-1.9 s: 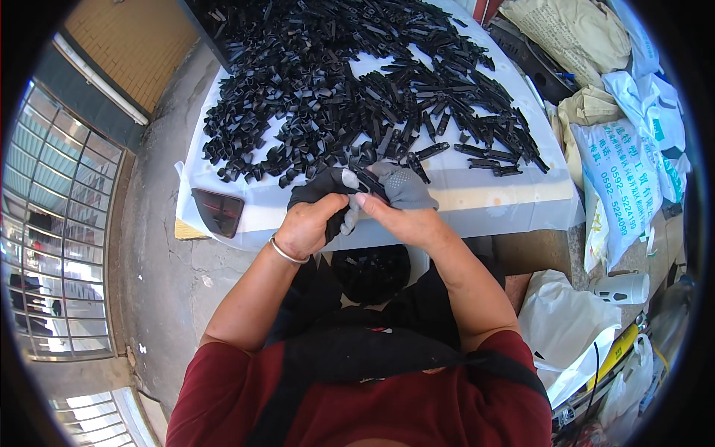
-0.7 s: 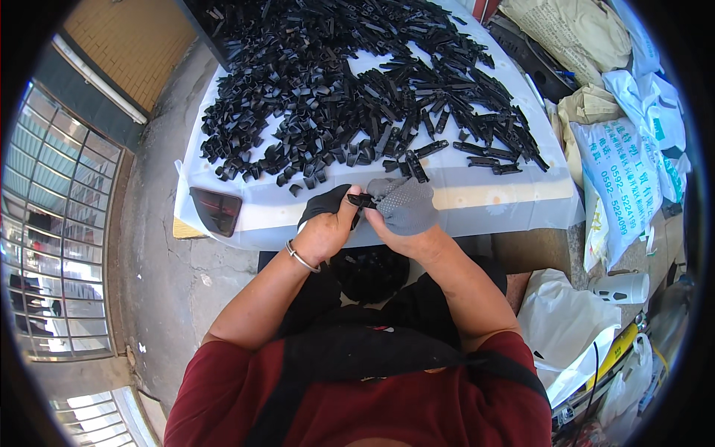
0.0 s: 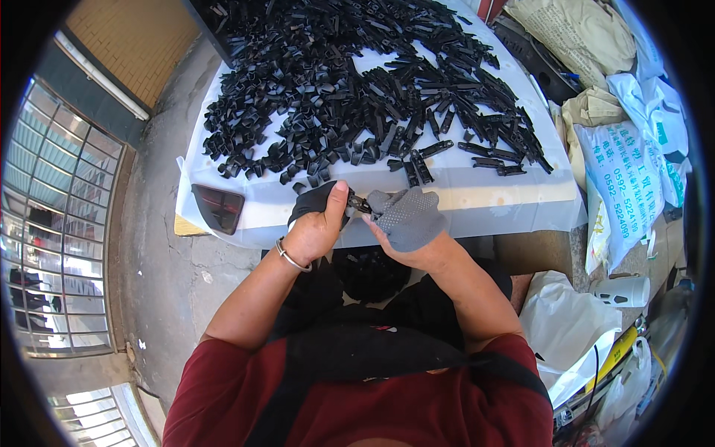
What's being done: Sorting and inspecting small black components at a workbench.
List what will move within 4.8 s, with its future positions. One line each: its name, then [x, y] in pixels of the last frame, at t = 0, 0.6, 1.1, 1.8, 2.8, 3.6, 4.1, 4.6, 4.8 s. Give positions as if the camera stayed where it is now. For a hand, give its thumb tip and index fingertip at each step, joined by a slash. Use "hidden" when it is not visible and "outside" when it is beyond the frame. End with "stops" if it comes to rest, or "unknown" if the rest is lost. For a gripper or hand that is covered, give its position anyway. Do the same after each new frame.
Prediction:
long black plastic piece: [411, 174] [411, 174] [393, 190] [363, 214] [365, 209] hidden hidden hidden hidden
long black plastic piece: [421, 167] [421, 167] [421, 167] [421, 167] [421, 167] [402, 172] [391, 175] [380, 187] [373, 203]
left hand: [341, 181]/[342, 199] [350, 196]/[346, 210] [346, 201]/[356, 187] [354, 197]/[355, 203] [347, 191]/[346, 209] [386, 163]/[390, 155] [367, 185]/[364, 173] [363, 180]/[350, 180] [365, 176]/[365, 194]
right hand: [368, 219]/[376, 206] [360, 226]/[367, 215] [409, 183]/[405, 171] [365, 221]/[366, 198] [375, 222]/[378, 203] [411, 177]/[416, 164] [395, 181]/[401, 169] [390, 195]/[392, 181] [374, 214]/[372, 189]

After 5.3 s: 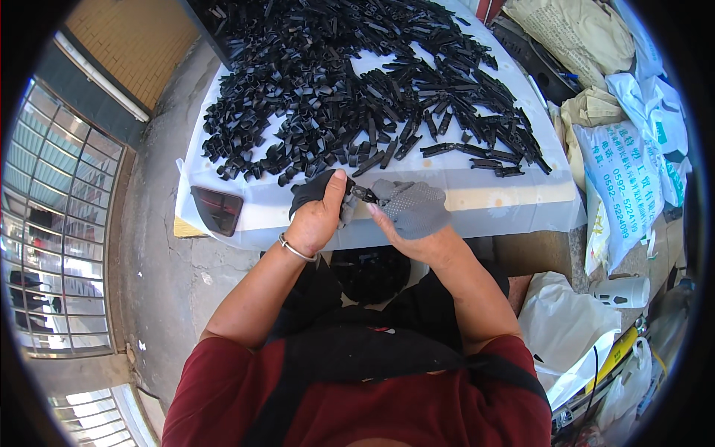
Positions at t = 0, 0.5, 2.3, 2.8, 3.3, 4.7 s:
long black plastic piece: [369, 164] [369, 164] [335, 221] [338, 216] [339, 210] [329, 219]
left hand: [339, 171]/[344, 191] [341, 170]/[345, 191] [320, 226]/[328, 193] [326, 223]/[334, 205] [312, 194]/[323, 213] [311, 201]/[334, 212]
right hand: [372, 209]/[381, 197] [371, 208]/[379, 192] [340, 220]/[336, 200] [328, 231]/[340, 211] [348, 221]/[359, 208] [332, 240]/[338, 223]

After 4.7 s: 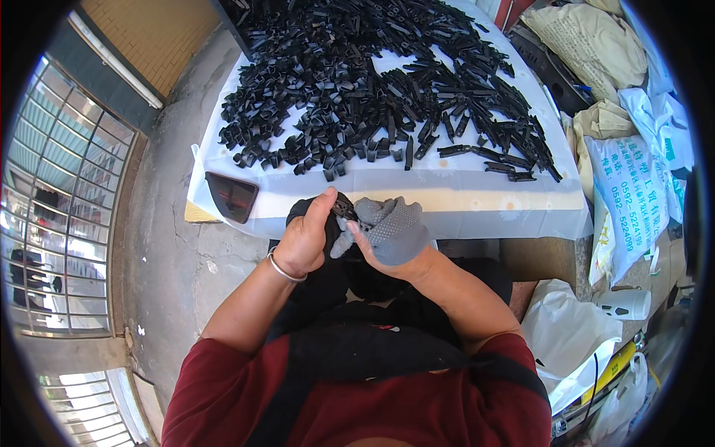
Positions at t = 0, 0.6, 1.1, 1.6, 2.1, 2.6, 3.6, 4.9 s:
long black plastic piece: [346, 211] [355, 212] [359, 211] [364, 214] [363, 218] hidden hidden hidden
long black plastic piece: [409, 153] [409, 153] [409, 153] [409, 153] [409, 153] [409, 153] [371, 212] [367, 228]
left hand: [330, 192]/[352, 204] [333, 191]/[343, 207] [338, 193]/[343, 211] [340, 191]/[345, 208] [347, 199]/[352, 211] [336, 199]/[324, 196] [354, 208]/[352, 177] [365, 213]/[359, 220]
right hand: [348, 231]/[355, 215] [362, 227]/[375, 214] [372, 225]/[385, 215] [373, 229]/[385, 216] [370, 231]/[381, 219] [376, 212]/[382, 193] [374, 219]/[373, 199] [375, 229]/[379, 214]

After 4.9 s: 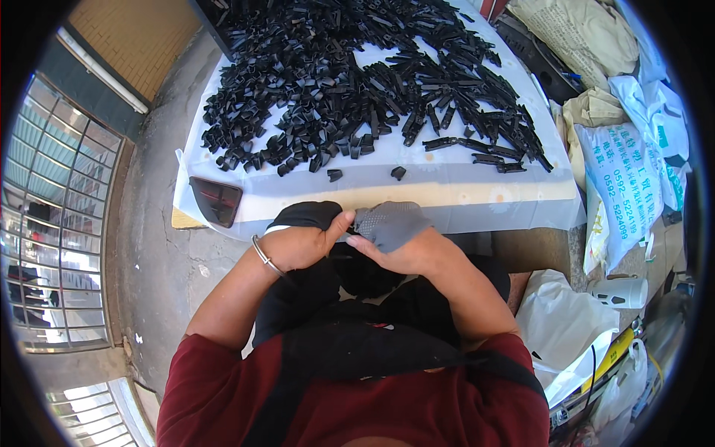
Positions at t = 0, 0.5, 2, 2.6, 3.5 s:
long black plastic piece: [440, 143] hidden [360, 213] hidden hidden
bunch of long black plastic pieces: [389, 85] [389, 85] [389, 85] [396, 94] [398, 124]
left hand: [349, 212]/[344, 219] [390, 175]/[392, 169] [348, 195]/[347, 210] [342, 217]/[332, 215] [340, 181]/[335, 167]
right hand: [360, 228]/[364, 212] [426, 159]/[433, 149] [353, 225]/[365, 213] [382, 81]/[394, 69] [423, 156]/[431, 152]

